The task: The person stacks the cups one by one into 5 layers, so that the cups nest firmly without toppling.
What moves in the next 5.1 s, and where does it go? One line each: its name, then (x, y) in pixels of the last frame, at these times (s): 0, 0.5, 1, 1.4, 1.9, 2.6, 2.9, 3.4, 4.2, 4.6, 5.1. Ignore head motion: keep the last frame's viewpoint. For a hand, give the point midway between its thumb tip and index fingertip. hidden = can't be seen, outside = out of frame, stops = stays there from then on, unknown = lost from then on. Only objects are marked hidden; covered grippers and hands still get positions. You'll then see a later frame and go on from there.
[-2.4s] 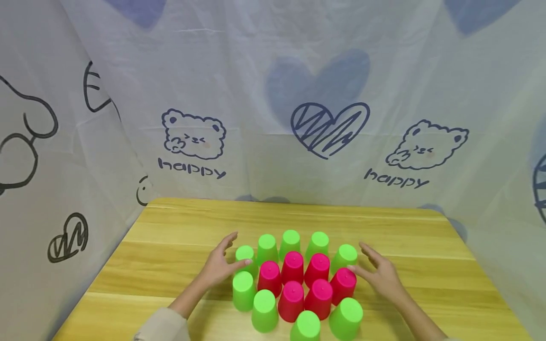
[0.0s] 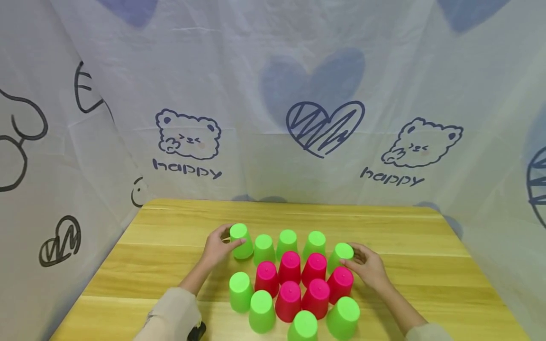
green plastic cup: (241, 241) (246, 233) (254, 229) (261, 227) (266, 225) stops
green plastic cup: (341, 257) (341, 257) (341, 257) (341, 257) (341, 256) (342, 254) (347, 249) (349, 240) (335, 227) (320, 220) (308, 214)
left hand: (241, 228) (246, 220) (254, 218) (261, 218) (265, 218) (268, 219) (266, 218) (259, 218) (259, 240) (262, 240) (263, 241)
right hand: (338, 248) (338, 248) (337, 248) (337, 248) (337, 248) (339, 244) (343, 237) (346, 227) (333, 215) (320, 208) (308, 204)

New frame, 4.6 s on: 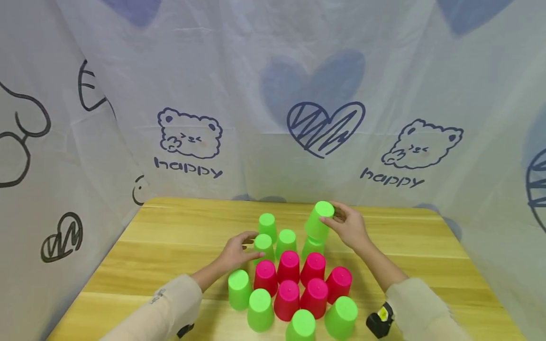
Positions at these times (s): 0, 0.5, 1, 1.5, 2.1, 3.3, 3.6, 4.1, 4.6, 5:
green plastic cup: (320, 220) (308, 213) (295, 215) (289, 216) (287, 220) (285, 221) stops
green plastic cup: (264, 248) (264, 248) (264, 248) (263, 248) (263, 249) (261, 249) (260, 247) (260, 241) (263, 233) (272, 227)
left hand: (261, 239) (263, 240) (263, 240) (264, 241) (264, 241) (262, 240) (260, 237) (261, 230) (262, 223) (272, 216)
right hand: (320, 208) (308, 203) (295, 206) (287, 209) (285, 215) (284, 217) (288, 214) (292, 214) (305, 221) (310, 227)

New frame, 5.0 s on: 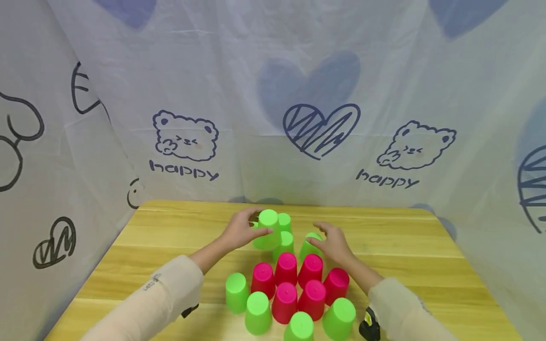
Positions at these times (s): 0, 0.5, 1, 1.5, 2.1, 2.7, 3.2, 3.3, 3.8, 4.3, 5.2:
green plastic cup: (269, 229) (282, 225) (286, 221) (291, 216) (301, 216) (302, 222) (302, 225) (304, 226) (305, 229) stops
left hand: (269, 218) (281, 214) (285, 209) (289, 205) (298, 206) (300, 213) (301, 215) (301, 215) (302, 219) stops
right hand: (307, 228) (310, 234) (308, 237) (309, 238) (314, 238) stops

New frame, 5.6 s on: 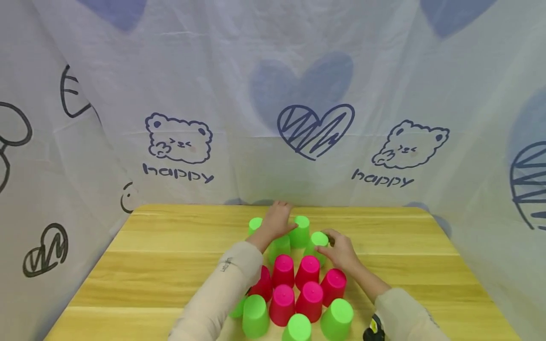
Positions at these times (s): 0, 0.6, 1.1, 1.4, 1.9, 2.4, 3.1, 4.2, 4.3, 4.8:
green plastic cup: (317, 246) (319, 239) (321, 237) (321, 235) (324, 231) stops
green plastic cup: (237, 310) (237, 310) (237, 310) (237, 310) (237, 310) (237, 310) (229, 298) stops
left hand: (293, 213) (283, 214) (269, 226) (261, 229) (247, 242) (237, 260) (233, 276) (235, 281) stops
right hand: (313, 237) (317, 227) (319, 224) (319, 222) (323, 219) stops

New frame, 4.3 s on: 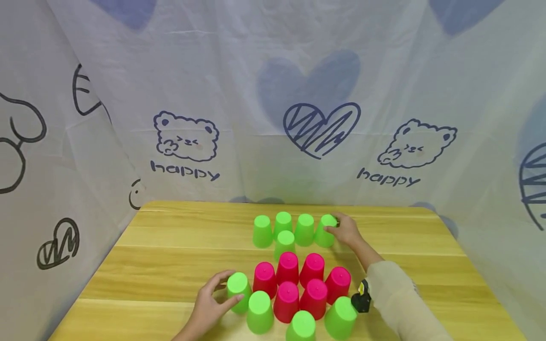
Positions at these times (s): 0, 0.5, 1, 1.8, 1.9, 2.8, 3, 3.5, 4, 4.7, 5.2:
green plastic cup: (239, 293) (239, 293) (239, 293) (238, 292) (238, 292) (237, 288) (238, 287) (236, 286) (233, 287) (233, 279) (230, 266)
green plastic cup: (285, 243) (285, 243) (285, 243) (285, 243) (285, 243) (285, 243) (285, 243) (285, 244) (285, 244) (290, 243) (296, 243)
left hand: (240, 277) (240, 278) (240, 279) (239, 280) (238, 280) (237, 275) (237, 274) (235, 274) (233, 274) (231, 265) (228, 253)
right hand: (324, 219) (326, 216) (325, 213) (312, 223) (311, 224) (294, 233) (292, 233) (287, 235) (283, 236) (288, 234) (293, 234)

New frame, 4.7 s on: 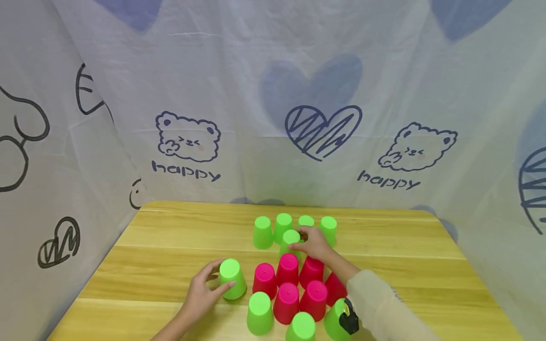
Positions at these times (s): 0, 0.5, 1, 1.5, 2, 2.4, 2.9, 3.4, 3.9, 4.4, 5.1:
green plastic cup: (233, 279) (231, 266) (235, 254) (239, 247) (242, 239) (246, 234) (251, 230) (257, 230) (261, 233) (263, 236) (264, 239)
green plastic cup: (290, 244) (296, 244) (302, 245) (311, 246) (320, 246) (327, 248) (336, 248) (345, 244) (348, 240) (347, 236) (348, 235)
left hand: (231, 266) (228, 254) (232, 242) (237, 235) (240, 228) (243, 223) (249, 218) (255, 218) (259, 222) (262, 226) (263, 228)
right hand: (288, 235) (294, 235) (299, 236) (308, 236) (316, 237) (324, 237) (333, 237) (343, 232) (346, 229) (344, 225) (346, 224)

